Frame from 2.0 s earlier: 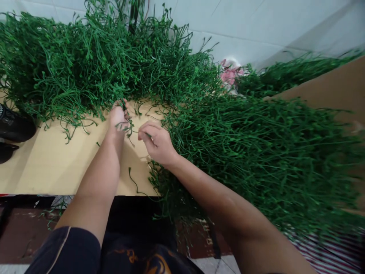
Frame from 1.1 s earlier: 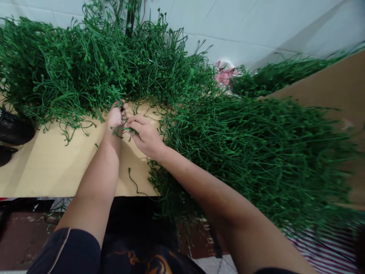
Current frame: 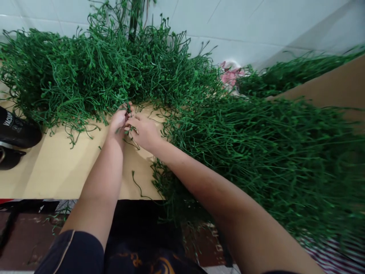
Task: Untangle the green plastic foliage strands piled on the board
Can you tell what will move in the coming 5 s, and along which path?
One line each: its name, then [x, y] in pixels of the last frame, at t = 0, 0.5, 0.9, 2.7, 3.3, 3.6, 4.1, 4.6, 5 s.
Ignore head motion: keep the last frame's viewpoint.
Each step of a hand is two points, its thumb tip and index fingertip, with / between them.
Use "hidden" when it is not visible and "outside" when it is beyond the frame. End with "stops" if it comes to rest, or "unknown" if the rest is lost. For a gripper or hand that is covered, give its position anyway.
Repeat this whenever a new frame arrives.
small tangle of green plastic strands: [127, 112] [129, 109] [149, 113] [159, 124] [158, 128] [150, 120] [157, 123] [150, 124] [157, 124]
green plastic foliage strand: [131, 133] [147, 172] hidden hidden hidden hidden hidden hidden hidden
left hand: [130, 109]/[131, 101] [131, 107]/[132, 106] [158, 107]/[154, 108] [169, 114]/[162, 122] [168, 117]/[160, 123] [156, 110]/[152, 115] [165, 117]/[160, 123] [156, 111]/[154, 117] [161, 115]/[158, 121]
right hand: [128, 128]/[125, 126] [151, 160]/[151, 168] [282, 129]/[298, 105] [194, 131]/[201, 120] [168, 135]/[171, 143] [189, 137]/[195, 148] [172, 131]/[177, 110] [179, 128]/[180, 142] [161, 118]/[169, 125]

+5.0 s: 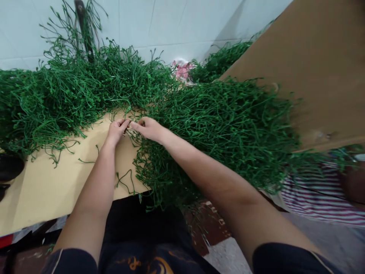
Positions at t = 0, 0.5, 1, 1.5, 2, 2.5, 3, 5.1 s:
small tangle of green plastic strands: [128, 128] [126, 127] [123, 124] [120, 127] [122, 128] [120, 128] [118, 128] hidden
green plastic foliage strand: hidden hidden hidden [125, 131] [126, 132] [128, 146] [168, 133] hidden
left hand: [130, 120]/[129, 125] [129, 117]/[129, 122] [125, 114]/[124, 121] [122, 112]/[121, 120] [120, 117]/[121, 121] unknown
right hand: [129, 122]/[138, 127] [139, 120]/[144, 127] [150, 108]/[150, 119] [125, 130]/[123, 131] [129, 135]/[129, 138] [131, 157]/[131, 161] [151, 134]/[157, 146] [111, 117]/[113, 116]

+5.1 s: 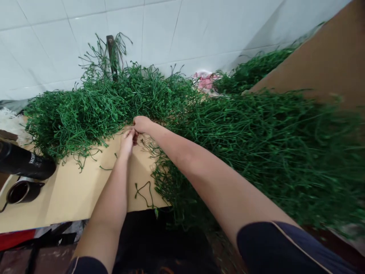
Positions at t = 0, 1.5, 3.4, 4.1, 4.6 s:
small tangle of green plastic strands: hidden [129, 132] hidden [154, 140] [151, 133]
right hand: [132, 128]/[134, 127] [151, 144]/[157, 150] [142, 167]/[140, 169] [155, 133]/[157, 133] [157, 127]/[166, 136]

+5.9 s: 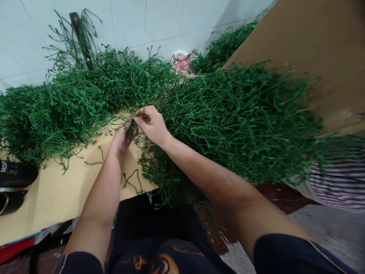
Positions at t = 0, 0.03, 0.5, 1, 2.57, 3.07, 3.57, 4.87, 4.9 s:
left hand: [132, 118]/[133, 121] [131, 118]/[133, 121] [131, 124]/[128, 127] unknown
right hand: [135, 118]/[135, 117] [135, 118]/[135, 117] [133, 132]/[134, 139] [144, 118]/[144, 130] [139, 117]/[139, 126] [133, 135]/[134, 143] [135, 116]/[134, 111] [197, 88]/[216, 71] [186, 95]/[201, 80]

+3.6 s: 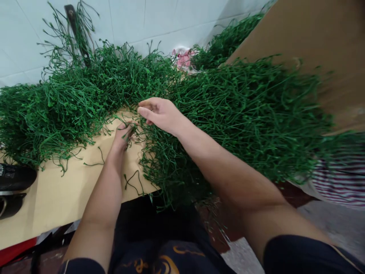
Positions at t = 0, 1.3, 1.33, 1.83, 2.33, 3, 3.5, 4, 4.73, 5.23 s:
small tangle of green plastic strands: [129, 130] [131, 129] [131, 130] [133, 129] [136, 130] [130, 133] [135, 134] [130, 133] [128, 134] [126, 134]
right hand: [134, 116]/[133, 111] [200, 86]/[220, 67] [189, 94]/[204, 77] [144, 126]/[143, 130] [144, 124]/[143, 129] [141, 129]/[145, 136] [141, 135]/[142, 141] [183, 99]/[195, 94] [134, 130]/[127, 126] [130, 133]/[126, 134]

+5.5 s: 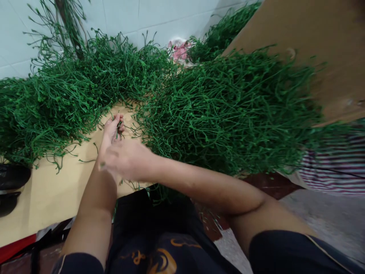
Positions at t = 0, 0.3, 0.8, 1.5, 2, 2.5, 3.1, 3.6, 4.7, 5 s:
small tangle of green plastic strands: [119, 128] [121, 128] [123, 127] [135, 123] [140, 121] [141, 118] [128, 123] [118, 126] [126, 126] [124, 123]
left hand: [120, 112]/[119, 117] [123, 112]/[123, 116] [128, 113]/[125, 118] [141, 122]/[141, 128] [151, 128]/[151, 124] [159, 127]/[154, 125] unknown
right hand: [107, 158]/[109, 161] [120, 128]/[128, 127] [126, 125]/[128, 132] [195, 85]/[209, 72] [137, 117]/[137, 113] [141, 111]/[145, 112] [130, 145]/[122, 141] [132, 139]/[127, 138] [148, 105]/[151, 98] [147, 110]/[154, 101]

